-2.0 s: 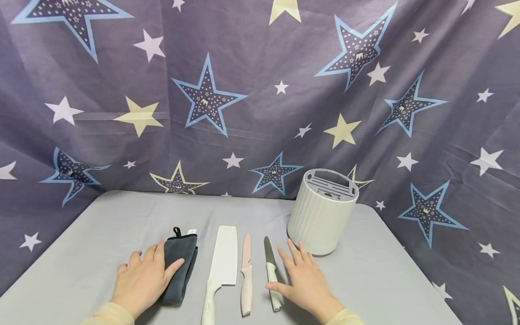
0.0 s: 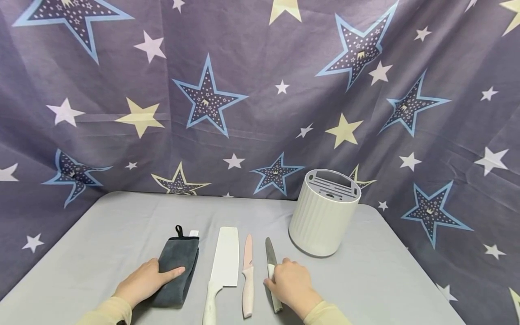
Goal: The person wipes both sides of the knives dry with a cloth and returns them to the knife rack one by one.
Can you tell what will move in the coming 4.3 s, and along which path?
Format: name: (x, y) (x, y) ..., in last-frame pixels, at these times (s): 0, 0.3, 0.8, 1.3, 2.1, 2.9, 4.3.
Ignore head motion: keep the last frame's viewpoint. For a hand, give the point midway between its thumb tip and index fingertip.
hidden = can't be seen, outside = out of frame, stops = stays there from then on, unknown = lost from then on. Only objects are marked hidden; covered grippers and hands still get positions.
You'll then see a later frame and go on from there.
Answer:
dark gray folded cloth: (178, 270) (177, 270) (181, 267) (192, 254) (217, 262) (237, 267) (223, 263)
small knife with white handle and steel blade: (272, 270) (273, 270) (277, 268) (282, 262) (268, 251) (265, 266) (256, 263)
left hand: (165, 266) (165, 263) (173, 258) (186, 245) (214, 251) (236, 254) (216, 251)
right hand: (265, 282) (269, 281) (273, 275) (280, 266) (269, 257) (257, 264) (255, 267)

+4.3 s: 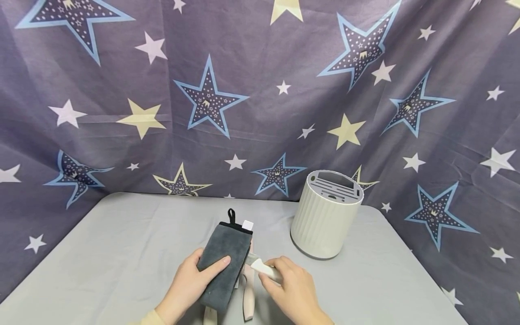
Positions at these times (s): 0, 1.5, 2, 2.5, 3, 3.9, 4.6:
dark gray folded cloth: (223, 265) (227, 268) (230, 270) (219, 264) (211, 259) (226, 265) (230, 266)
left hand: (217, 252) (223, 258) (225, 259) (214, 254) (205, 250) (220, 255) (226, 253)

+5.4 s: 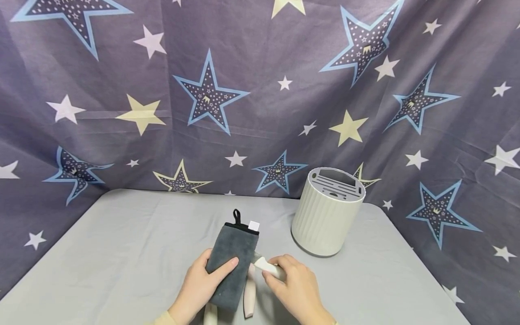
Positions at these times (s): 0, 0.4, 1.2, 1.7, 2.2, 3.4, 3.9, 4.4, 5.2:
dark gray folded cloth: (231, 265) (220, 258) (208, 252) (213, 257) (221, 260) (232, 265) (233, 265) (231, 265) (223, 255)
small knife with white handle and steel blade: (262, 264) (264, 263) (269, 256) (270, 254) (266, 251) (261, 250) (260, 250) (261, 250) (265, 251)
left hand: (227, 253) (214, 249) (203, 244) (207, 250) (216, 251) (228, 256) (228, 257) (225, 255) (219, 247)
right hand: (261, 267) (262, 266) (269, 262) (269, 260) (265, 259) (259, 257) (258, 257) (261, 257) (263, 258)

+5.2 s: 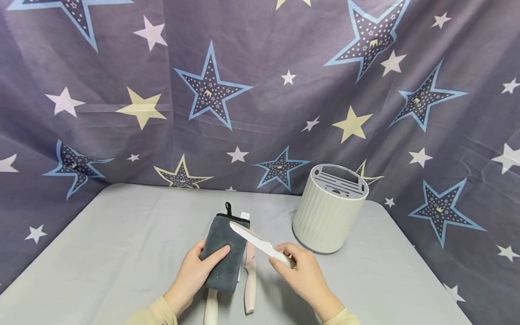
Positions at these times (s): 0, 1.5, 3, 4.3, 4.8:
dark gray folded cloth: (224, 252) (240, 257) (235, 254) (234, 256) (240, 261)
left hand: (220, 243) (237, 246) (231, 243) (231, 245) (237, 250)

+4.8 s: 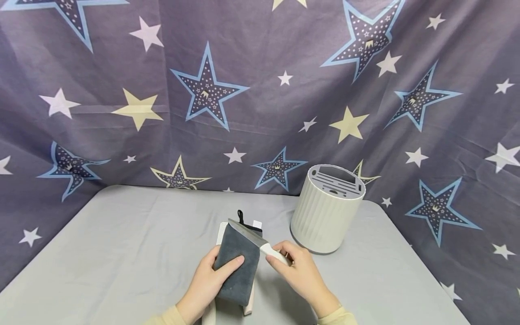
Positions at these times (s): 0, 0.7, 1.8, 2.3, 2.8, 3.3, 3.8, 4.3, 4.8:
dark gray folded cloth: (238, 262) (235, 261) (222, 248) (225, 248) (227, 248) (235, 251) (239, 251) (242, 251) (244, 253)
left hand: (235, 251) (231, 248) (217, 238) (217, 239) (218, 239) (225, 243) (230, 242) (235, 243) (241, 245)
right hand: (262, 255) (261, 256) (262, 257) (263, 252) (261, 247) (257, 243) (254, 242) (254, 245) (256, 246)

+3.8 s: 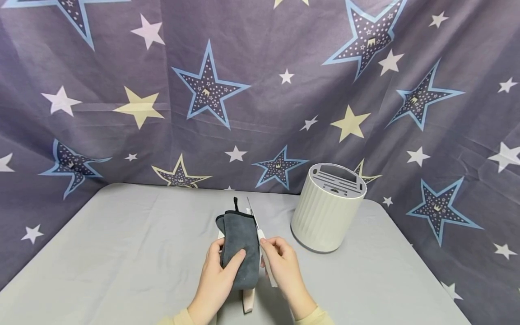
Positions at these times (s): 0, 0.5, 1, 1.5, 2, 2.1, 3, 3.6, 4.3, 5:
dark gray folded cloth: (240, 249) (242, 249) (245, 251) (249, 253) (252, 256) (252, 257) (247, 250) (244, 239) (238, 225) (240, 232)
left hand: (231, 241) (236, 241) (241, 243) (244, 246) (246, 249) (247, 249) (240, 240) (236, 232) (228, 219) (231, 226)

